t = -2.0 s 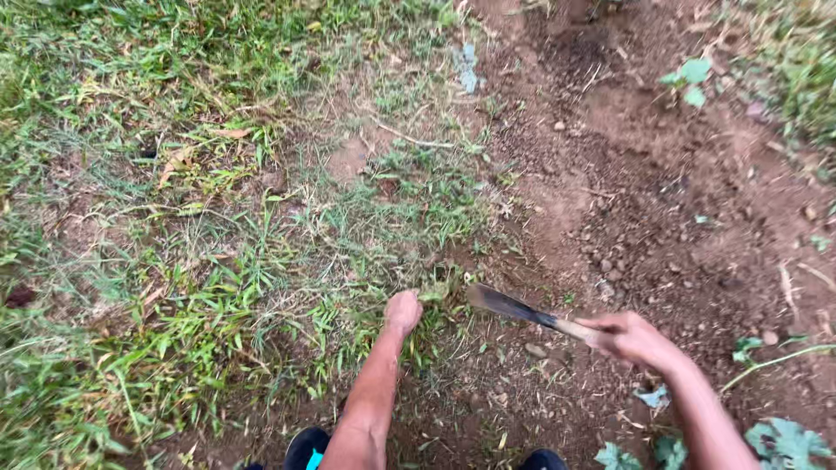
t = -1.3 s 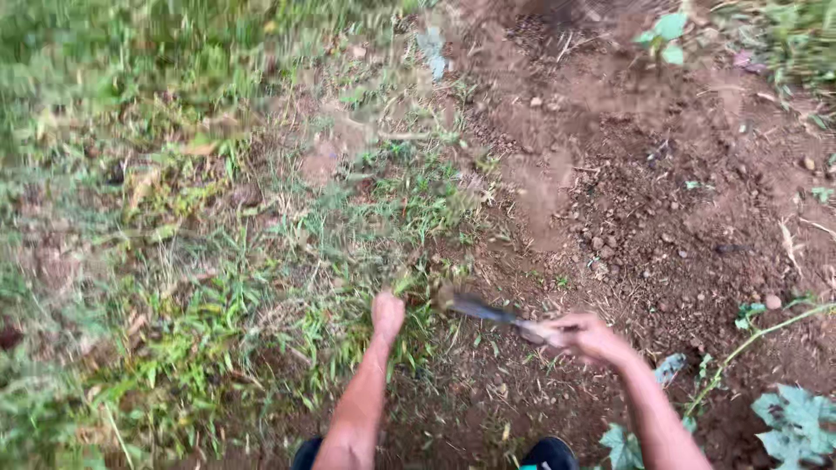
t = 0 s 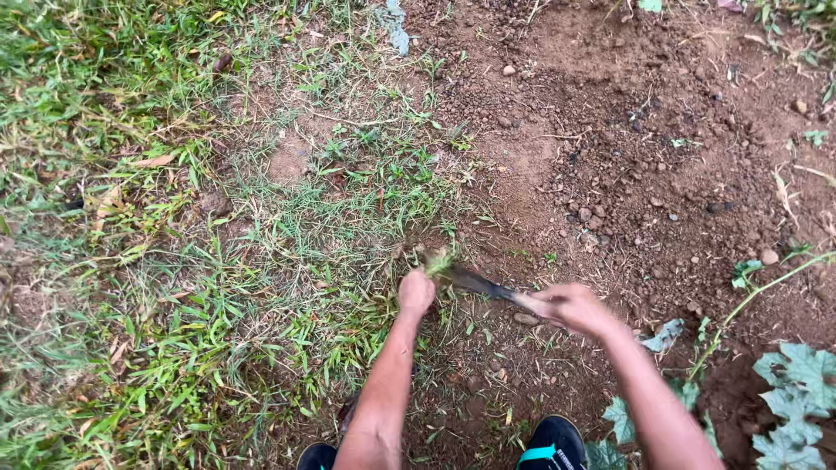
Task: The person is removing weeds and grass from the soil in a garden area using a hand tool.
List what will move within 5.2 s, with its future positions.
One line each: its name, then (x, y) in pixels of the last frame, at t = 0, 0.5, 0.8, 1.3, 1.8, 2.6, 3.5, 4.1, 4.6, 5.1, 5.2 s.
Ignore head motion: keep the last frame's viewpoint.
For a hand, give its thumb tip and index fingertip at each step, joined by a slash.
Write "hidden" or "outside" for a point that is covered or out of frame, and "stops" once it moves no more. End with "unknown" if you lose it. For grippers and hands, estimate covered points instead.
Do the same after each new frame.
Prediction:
wooden-handled weeding knife: (499, 291) (498, 269) (547, 273) (504, 256) (493, 252) (532, 275) (471, 253) (501, 233) (468, 235) (564, 239) (576, 257)
bunch of green weeds and grass: (438, 264) (420, 240) (444, 246) (413, 236) (417, 204) (429, 200) (408, 195) (438, 199) (443, 191) (468, 205) (495, 223)
left hand: (427, 278)/(426, 265) (422, 259)/(409, 246) (432, 266)/(429, 249) (426, 250)/(419, 242) (420, 224)/(401, 213) (417, 215)/(416, 199) (412, 210)/(401, 194) (426, 219)/(427, 214) (425, 210)/(416, 192) (473, 220)/(480, 211) (467, 227)/(476, 220)
right hand: (542, 308)/(534, 305) (541, 291)/(536, 279) (590, 298)/(580, 289) (549, 278)/(544, 274) (530, 285)/(523, 269) (578, 314)/(569, 287) (502, 283)/(499, 265) (535, 264)/(529, 249) (490, 256)/(486, 243) (611, 282)/(608, 269) (610, 288)/(606, 275)

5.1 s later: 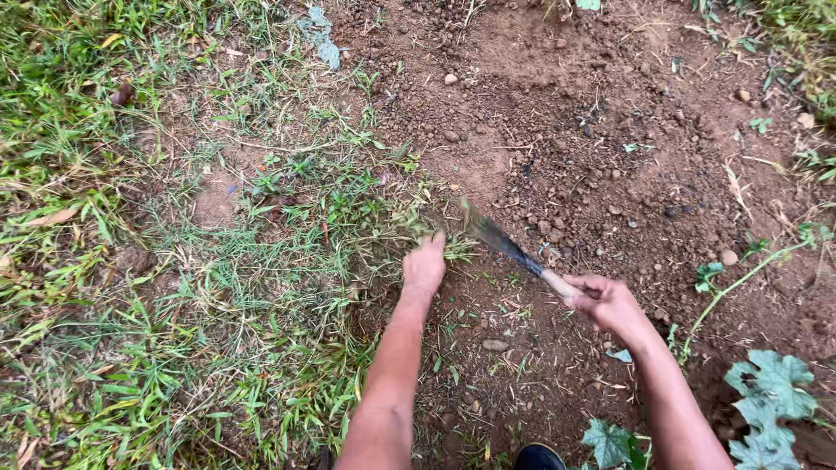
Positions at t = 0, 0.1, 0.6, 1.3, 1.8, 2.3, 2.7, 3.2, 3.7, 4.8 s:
wooden-handled weeding knife: (525, 260) (538, 281) (527, 273) (471, 287) (463, 285) (456, 302) (572, 277) (600, 320) (579, 302) (479, 343)
bunch of green weeds and grass: (423, 228) (454, 244) (382, 220) (395, 238) (374, 240) (405, 254) (446, 260) (534, 269) (481, 248) (416, 294)
left hand: (430, 245)/(437, 234) (425, 251)/(435, 242) (395, 231)/(395, 221) (397, 260)/(399, 249) (386, 257)/(382, 239) (399, 275)/(403, 261) (444, 275)/(440, 250) (515, 271)/(515, 272) (483, 261)/(484, 247) (425, 308)/(420, 301)
right hand: (576, 304)/(572, 289) (575, 314)/(570, 297) (577, 312)/(569, 295) (512, 316)/(503, 301) (509, 314)/(496, 300) (499, 323)/(489, 310) (621, 323)/(610, 299) (656, 359)/(644, 338) (620, 335)/(611, 313) (528, 366)/(515, 347)

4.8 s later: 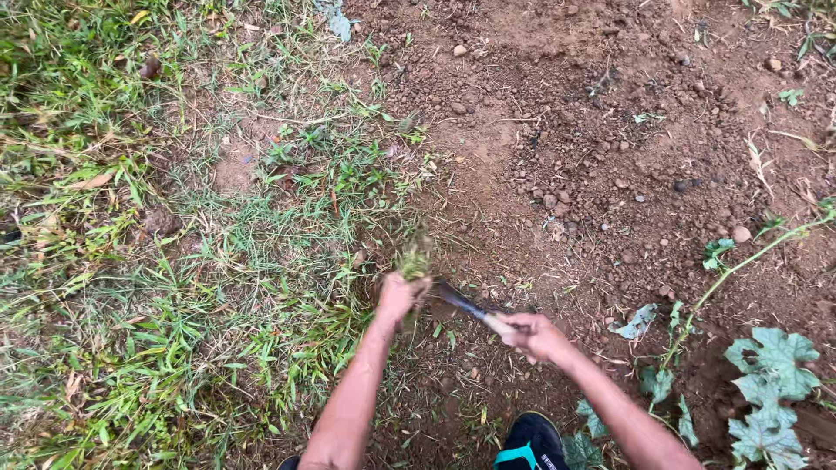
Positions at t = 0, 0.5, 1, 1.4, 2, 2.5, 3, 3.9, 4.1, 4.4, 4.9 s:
wooden-handled weeding knife: (473, 311) (523, 301) (493, 307) (495, 302) (438, 301) (511, 255) (456, 246) (441, 258) (421, 251) (401, 247) (419, 246)
bunch of green weeds and grass: (413, 262) (406, 295) (402, 281) (392, 260) (346, 269) (409, 220) (303, 214) (356, 230) (366, 226) (351, 228) (285, 217)
left hand: (421, 276)/(417, 270) (408, 310)/(403, 309) (408, 302)/(410, 295) (385, 274)/(382, 265) (363, 284)/(361, 285) (397, 234)/(396, 207) (326, 219)/(316, 211) (350, 238)/(340, 235) (351, 239)/(351, 239) (340, 249)/(344, 248) (292, 225)/(294, 220)
right hand: (520, 333)/(509, 316) (579, 335)/(564, 309) (522, 342)/(512, 324) (548, 326)/(534, 310) (486, 316)/(475, 303) (561, 292)/(557, 274) (490, 270)/(481, 255) (485, 292)/(484, 271) (447, 283)/(446, 262) (428, 266)/(423, 253) (461, 281)/(455, 264)

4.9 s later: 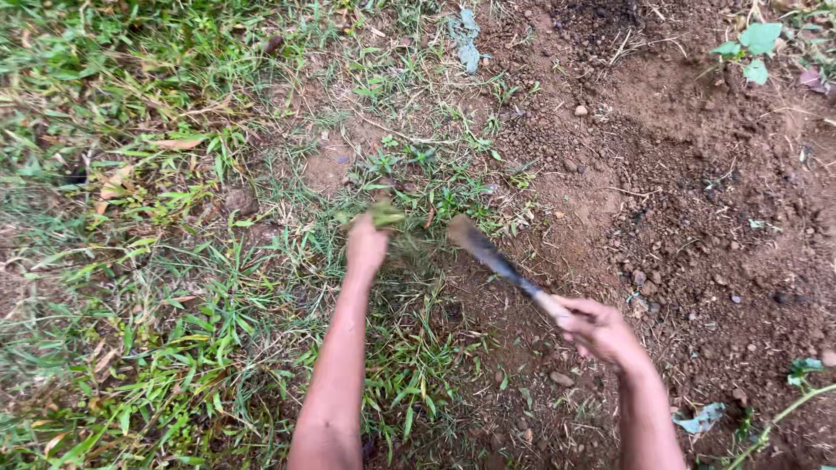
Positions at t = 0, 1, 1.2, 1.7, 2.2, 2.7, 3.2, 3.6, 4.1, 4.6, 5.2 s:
wooden-handled weeding knife: (515, 277) (418, 268) (459, 270) (469, 263) (484, 287) (432, 283) (397, 280) (432, 258) (359, 241) (333, 282) (335, 287)
bunch of green weeds and grass: (380, 215) (352, 221) (353, 223) (365, 228) (387, 240) (377, 240) (321, 222) (341, 211) (316, 221) (265, 232) (282, 248)
left hand: (386, 224)/(386, 221) (360, 242)/(362, 235) (362, 239)/(362, 232) (359, 246)/(358, 234) (373, 251)/(376, 246) (366, 262)/(371, 258) (321, 234)/(316, 228) (329, 228)/(321, 205) (307, 243)/(315, 233) (291, 252)/(270, 255) (293, 265)/(292, 254)
right hand: (555, 321)/(547, 303) (443, 298)/(439, 279) (506, 317)/(496, 289) (492, 304)/(487, 284) (515, 320)/(511, 301) (470, 315)/(469, 301) (435, 306)/(437, 291) (469, 303)/(471, 283) (400, 279)/(401, 262) (371, 317)/(372, 297) (376, 321)/(375, 300)

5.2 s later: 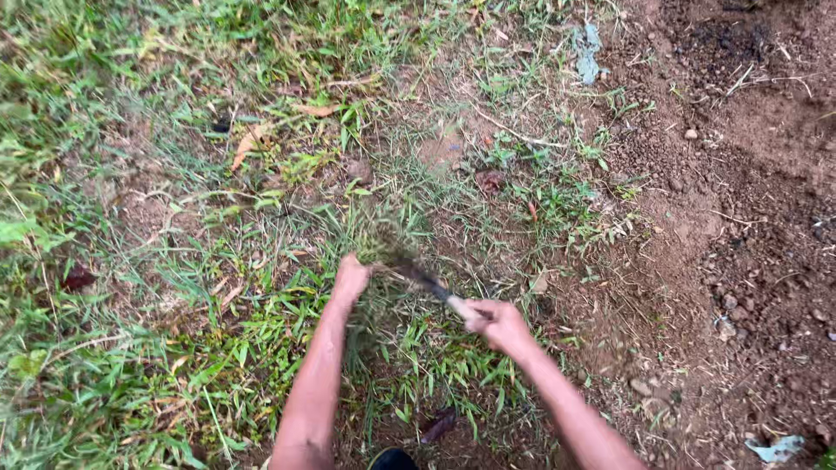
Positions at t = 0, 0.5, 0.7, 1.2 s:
wooden-handled weeding knife: (435, 289) (479, 301) (509, 320) (436, 260)
bunch of green weeds and grass: (374, 245) (404, 252) (433, 264) (353, 207)
left hand: (383, 263)/(381, 253) (401, 272)/(402, 243) (410, 267)/(427, 247) (371, 230)/(371, 231)
right hand: (474, 327)/(471, 307) (511, 340)/(508, 320) (550, 360)/(545, 340) (469, 293)/(466, 276)

